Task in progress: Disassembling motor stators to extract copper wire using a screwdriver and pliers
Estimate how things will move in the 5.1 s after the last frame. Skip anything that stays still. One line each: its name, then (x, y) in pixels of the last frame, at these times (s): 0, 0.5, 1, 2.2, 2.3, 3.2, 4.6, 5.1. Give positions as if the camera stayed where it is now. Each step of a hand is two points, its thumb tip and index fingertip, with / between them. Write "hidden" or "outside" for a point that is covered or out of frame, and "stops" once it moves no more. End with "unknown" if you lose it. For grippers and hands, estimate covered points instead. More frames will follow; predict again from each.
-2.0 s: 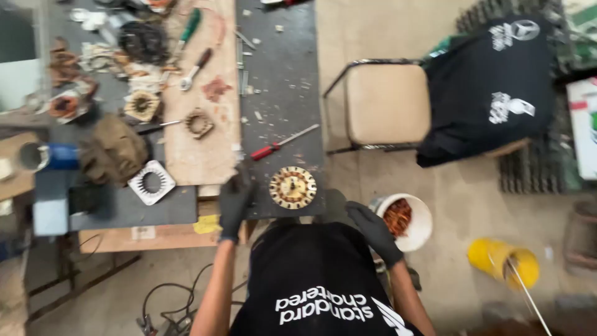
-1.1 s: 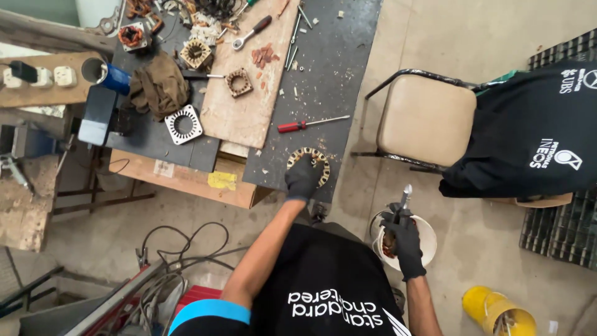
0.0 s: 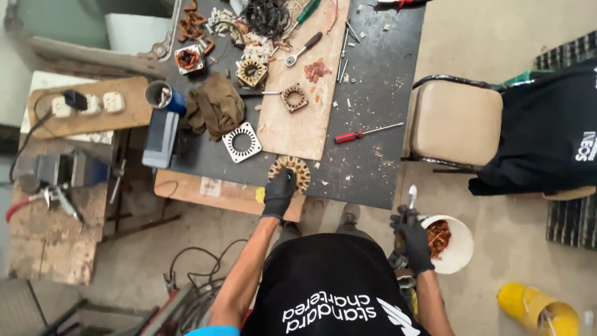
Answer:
metal pliers with dark handles: (409, 207) (347, 218) (298, 203) (290, 203) (290, 202) (290, 206) (292, 200) (292, 197)
left hand: (294, 174)/(290, 175) (293, 175)/(290, 171) (294, 179)/(291, 172) (282, 194)/(284, 205) (282, 194)/(285, 205) (283, 195)/(285, 209) (286, 192)/(288, 207) (284, 191)/(289, 204)
right hand: (394, 226)/(399, 210) (335, 226)/(351, 217) (292, 211)/(298, 204) (283, 203)/(289, 204) (285, 203)/(287, 201) (300, 205)/(296, 206) (280, 205)/(293, 199) (295, 201)/(295, 198)

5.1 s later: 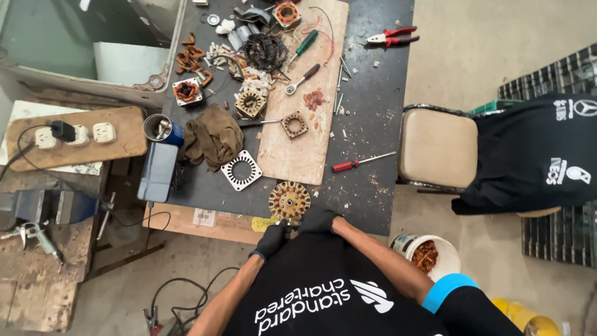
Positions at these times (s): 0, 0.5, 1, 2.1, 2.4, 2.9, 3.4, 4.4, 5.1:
metal pliers with dark handles: (296, 226) (302, 224) (330, 214) (330, 203) (330, 201) (332, 202) (333, 201) (330, 199) (326, 195)
left hand: (287, 219)/(291, 232) (291, 217)/(292, 229) (301, 212)/(284, 192) (307, 213)/(294, 194) (307, 212)/(295, 194) (307, 214)/(295, 194) (307, 209)/(293, 190) (296, 201)/(289, 185) (290, 189)/(283, 178)
right hand: (302, 231)/(300, 227) (307, 230)/(302, 224) (331, 227)/(332, 214) (338, 213)/(333, 207) (336, 211)/(332, 201) (337, 212)/(333, 200) (335, 210)/(334, 195) (336, 204)/(326, 189) (327, 202)/(318, 187)

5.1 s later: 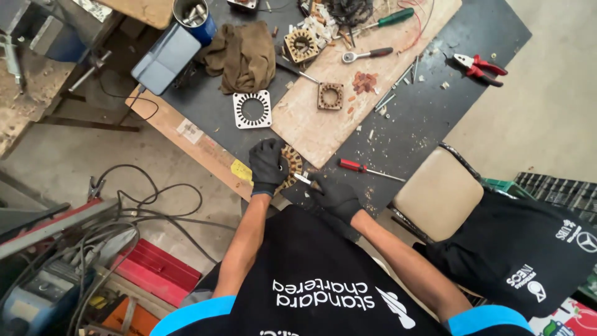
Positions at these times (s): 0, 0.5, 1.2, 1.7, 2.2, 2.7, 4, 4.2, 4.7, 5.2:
round slotted motor stator: (282, 167) (281, 163) (282, 163) (282, 163) (282, 161) (281, 162) (282, 163) (284, 161) (287, 153) (288, 152)
left hand: (284, 160)/(283, 144) (282, 158)/(283, 142) (283, 158)/(283, 141) (283, 159)/(284, 141) (282, 157)/(285, 139) (282, 157)/(283, 138) (279, 160)/(279, 141) (284, 157)/(285, 140) (287, 151)/(287, 129) (289, 150)/(287, 130)

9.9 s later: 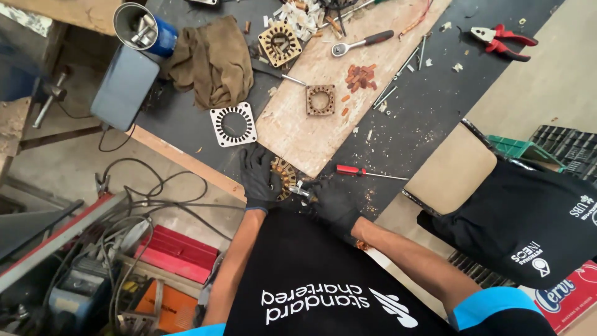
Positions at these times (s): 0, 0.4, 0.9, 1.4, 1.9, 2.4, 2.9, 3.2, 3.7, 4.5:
metal pliers with dark handles: (312, 196) (309, 200) (327, 202) (321, 209) (315, 202) (311, 203) (307, 213) (312, 205) stops
right hand: (314, 206)/(318, 192) (307, 203)/(315, 190) (321, 213)/(330, 196) (320, 225)/(322, 205) (319, 215)/(310, 191) (303, 210)/(312, 197) (294, 229)/(295, 208) (304, 224)/(312, 203) (307, 223)/(308, 217) (305, 211)/(306, 205)

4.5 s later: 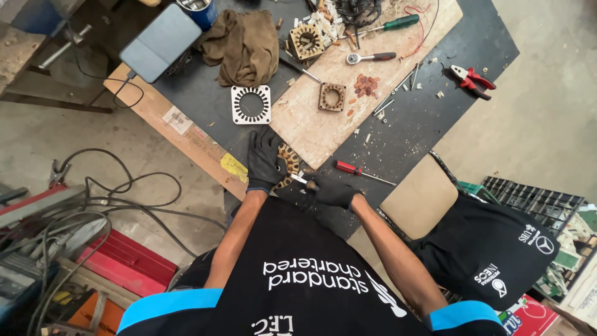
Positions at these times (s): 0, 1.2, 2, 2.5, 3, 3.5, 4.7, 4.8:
right hand: (307, 189)/(307, 187) (308, 196)/(303, 181) (304, 198)/(306, 184) (298, 198)/(305, 185) (296, 193)/(304, 184) (300, 194)/(305, 183) (306, 192)/(312, 177) (306, 191)/(312, 177)

